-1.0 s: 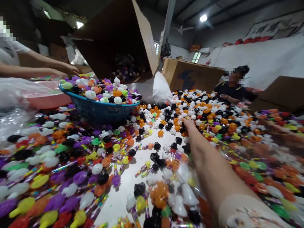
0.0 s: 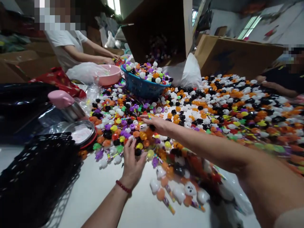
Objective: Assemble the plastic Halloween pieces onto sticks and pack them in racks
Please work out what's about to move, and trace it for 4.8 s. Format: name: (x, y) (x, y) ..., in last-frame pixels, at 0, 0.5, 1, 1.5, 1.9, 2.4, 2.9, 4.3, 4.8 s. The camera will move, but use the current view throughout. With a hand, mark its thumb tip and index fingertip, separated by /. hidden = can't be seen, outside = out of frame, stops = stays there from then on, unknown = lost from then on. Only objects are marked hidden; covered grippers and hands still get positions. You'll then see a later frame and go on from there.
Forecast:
orange plastic pumpkin: hidden (141, 161) (141, 161) (141, 181) (142, 199) (143, 216) (140, 213) (142, 214) (144, 226)
striped stick with black top: hidden (157, 133) (157, 199) (161, 210) (168, 219) (167, 227) outside (166, 215) (163, 218)
left hand: (144, 153)/(137, 140) (135, 150)/(131, 142) (128, 149)/(126, 143) (143, 210)/(148, 204) (146, 220)/(147, 202) outside/(150, 222) (138, 211)/(140, 223) (143, 203)/(146, 212) (151, 216)/(150, 216)
right hand: (142, 120)/(138, 117) (148, 135)/(147, 136) (147, 204)/(149, 202) (166, 199)/(155, 201) (163, 219)/(157, 208) outside/(157, 216) outside/(153, 224) (160, 221)/(161, 203) (156, 225)/(154, 204)

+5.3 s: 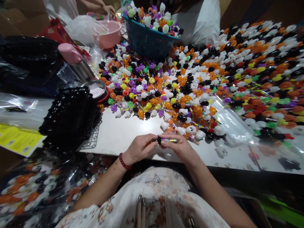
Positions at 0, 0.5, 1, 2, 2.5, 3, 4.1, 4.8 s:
orange plastic pumpkin: (150, 147) (149, 148) (150, 146) (154, 140) (153, 140) (154, 141) (149, 140) hidden
striped stick with black top: (165, 140) (162, 140) (160, 142) (162, 144) (160, 146) (162, 144) (156, 144) (155, 145)
left hand: (157, 143)/(161, 141) (154, 139)/(154, 141) (154, 133)/(155, 140) (150, 131)/(154, 137) (148, 129)/(153, 137) (152, 129)/(154, 139) (149, 128)/(150, 138) (152, 131)/(151, 139)
right hand: (162, 143)/(159, 137) (164, 140)/(161, 137) (161, 145)/(155, 137) (160, 145)/(158, 145) (158, 145)/(156, 145) (160, 145)/(157, 143) (155, 144)/(154, 142) (158, 145)/(155, 144)

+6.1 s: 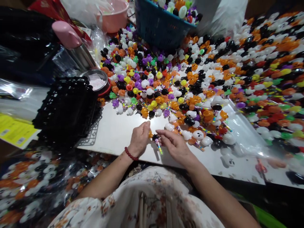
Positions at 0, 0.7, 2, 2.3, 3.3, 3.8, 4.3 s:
orange plastic pumpkin: (151, 134) (150, 139) (155, 152) (154, 143) (155, 129) stops
striped stick with black top: (157, 142) (157, 152) (156, 165) (159, 155) (164, 141) stops
orange plastic pumpkin: hidden hidden hidden hidden hidden (136, 115) (139, 121)
striped stick with black top: hidden hidden hidden hidden hidden (148, 114) (148, 121)
left hand: (149, 122)/(150, 133) (152, 125)/(152, 139) (159, 138)/(154, 149) (156, 132)/(154, 143) (143, 117)/(146, 107) (139, 113)/(138, 111) (135, 114)/(137, 119)
right hand: (159, 137)/(154, 134) (158, 144)/(154, 144) (159, 156)/(158, 163) (160, 146)/(159, 150) (155, 114)/(151, 113) (152, 114)/(148, 109) (152, 125)/(146, 117)

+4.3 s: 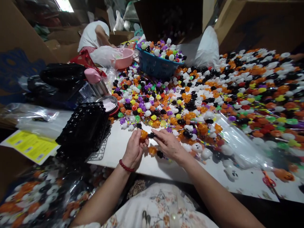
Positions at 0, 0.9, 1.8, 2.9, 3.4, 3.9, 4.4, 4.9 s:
orange plastic pumpkin: (144, 135) (151, 143) hidden (153, 142) (159, 129) hidden hidden hidden
striped stick with black top: (152, 135) (156, 143) hidden hidden hidden hidden hidden hidden
striped stick with yellow top: hidden hidden hidden (157, 142) (165, 129) hidden hidden hidden
striped stick with white top: hidden hidden hidden hidden hidden (145, 114) (139, 127) (151, 136)
striped stick with red top: hidden hidden hidden hidden hidden hidden (155, 125) (166, 131)
left hand: (141, 129)/(143, 133) (149, 136)/(149, 144) unknown
right hand: (155, 138)/(150, 132) (155, 144)/(155, 146) (157, 118)/(156, 117) (157, 142)/(157, 148) (168, 131)/(164, 131) (156, 120)/(155, 122) (157, 127)/(156, 130) (165, 135)/(164, 129)

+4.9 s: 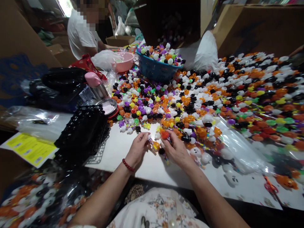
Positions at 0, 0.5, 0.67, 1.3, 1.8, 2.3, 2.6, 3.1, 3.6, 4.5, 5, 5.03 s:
striped stick with white top: (150, 140) (149, 139) (155, 139) (160, 138) (165, 136) (164, 144) (166, 144) (165, 146) (164, 152) hidden hidden hidden
striped stick with red top: (164, 135) (159, 142) (161, 142) (170, 142) (180, 142) (177, 151) (179, 151) (176, 153) (176, 155) (172, 147) (169, 139) (169, 140)
white plastic ghost: hidden hidden hidden hidden (151, 130) (155, 140) (156, 142) (158, 143) (158, 149) hidden hidden hidden
left hand: (150, 134)/(151, 136) (149, 134)/(151, 135) (154, 137)/(156, 138) (152, 110)/(151, 109) (150, 125)/(152, 124) (157, 138)/(159, 136) (157, 139)/(159, 139) (158, 139)/(160, 140) (160, 140)/(158, 148) (160, 112)/(163, 110) (163, 117)/(162, 116) (163, 117)/(162, 117)
right hand: (163, 139)/(163, 132) (154, 146)/(154, 136) (156, 144)/(153, 141) (164, 141)/(161, 141) (168, 140)/(166, 135) (169, 148)/(165, 147) (170, 148)/(168, 147) (170, 151)/(167, 149) (164, 153)/(165, 157) (172, 147)/(165, 138) (171, 144)/(167, 137) (171, 144)/(167, 138)

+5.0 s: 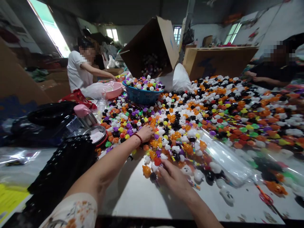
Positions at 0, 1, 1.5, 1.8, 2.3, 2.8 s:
striped stick with red top: (158, 162) (160, 167) (157, 181) (157, 182) (158, 184) (154, 186)
white plastic ghost: hidden (142, 157) (148, 177) (149, 178) (151, 179) (151, 183)
left hand: (152, 137)/(152, 137) (142, 145)/(147, 154) (145, 163)/(152, 170) (145, 164)/(152, 171) (148, 165)/(154, 174) (148, 168)/(153, 181)
right hand: (160, 166)/(156, 159) (164, 172)/(160, 163) (162, 184)/(157, 176) (162, 186)/(159, 181) (162, 187)/(158, 180) (155, 186)/(153, 187)

